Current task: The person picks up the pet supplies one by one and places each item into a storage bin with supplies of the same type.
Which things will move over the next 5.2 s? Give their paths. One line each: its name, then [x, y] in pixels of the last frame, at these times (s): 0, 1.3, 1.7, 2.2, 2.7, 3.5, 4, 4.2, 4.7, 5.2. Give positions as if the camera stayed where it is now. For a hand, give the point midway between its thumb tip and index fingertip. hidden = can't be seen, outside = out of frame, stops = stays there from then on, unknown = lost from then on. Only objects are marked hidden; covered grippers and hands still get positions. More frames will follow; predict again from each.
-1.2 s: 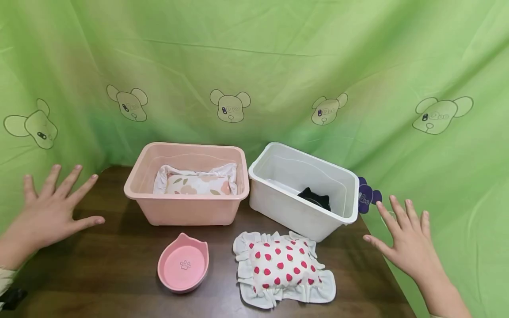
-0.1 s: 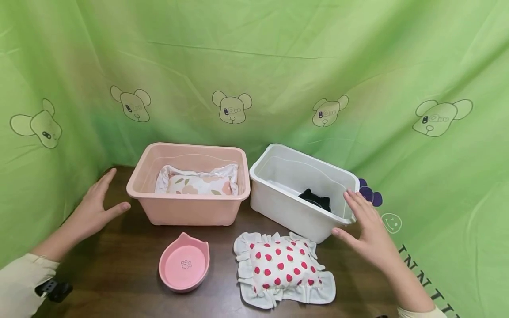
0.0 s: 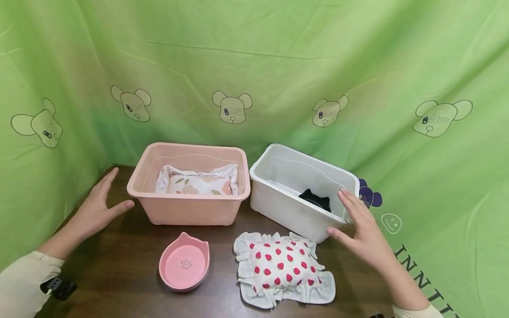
pink cat-shaped pet bowl: [185, 262] [185, 262] [185, 262] [185, 262] [184, 263] [186, 266] [196, 261] [201, 258] [214, 251] [233, 239]
left hand: [138, 183] [154, 180] [154, 181] unknown
right hand: [346, 212] [260, 224] [242, 227] [226, 235] [216, 247] [218, 245] [224, 237] [228, 232] [239, 225] [256, 214]

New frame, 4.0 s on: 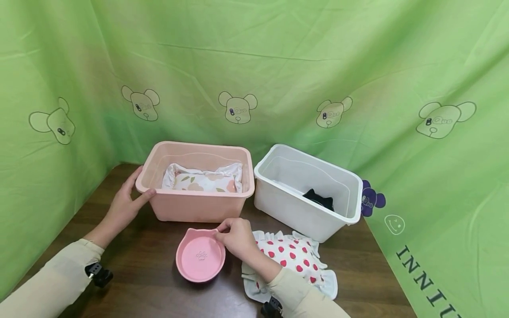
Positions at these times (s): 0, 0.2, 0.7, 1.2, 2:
pink cat-shaped pet bowl: [200, 256] [205, 253] [219, 247] [237, 235] hidden
right hand: [228, 234] [232, 229] [243, 222] [260, 211] unknown

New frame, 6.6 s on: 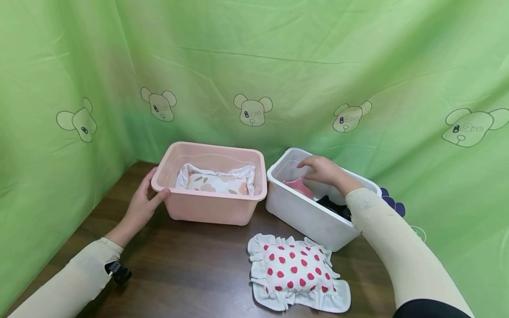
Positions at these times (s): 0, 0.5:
right hand: [314, 172] [323, 160]

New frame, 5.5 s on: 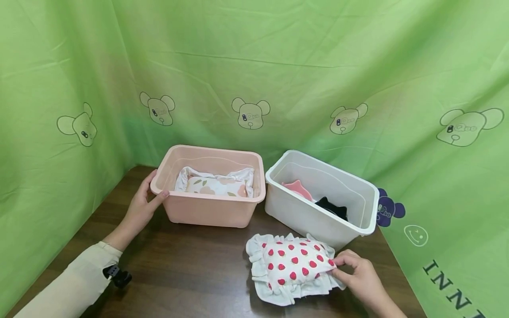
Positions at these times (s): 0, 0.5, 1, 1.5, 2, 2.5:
ruffled strawberry-print pillow: [297, 264] [297, 257] [299, 244] [298, 220] [289, 191] [278, 170]
right hand: [343, 270] [346, 261] [352, 247] [355, 224] [345, 193] [330, 169]

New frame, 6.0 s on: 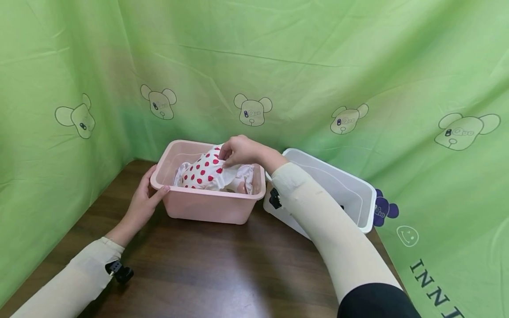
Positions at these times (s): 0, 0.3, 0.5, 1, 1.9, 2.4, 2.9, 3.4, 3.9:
right hand: [235, 164] [236, 164] [238, 165] [249, 166] [285, 173] [307, 180] [326, 193] [346, 206] [367, 217]

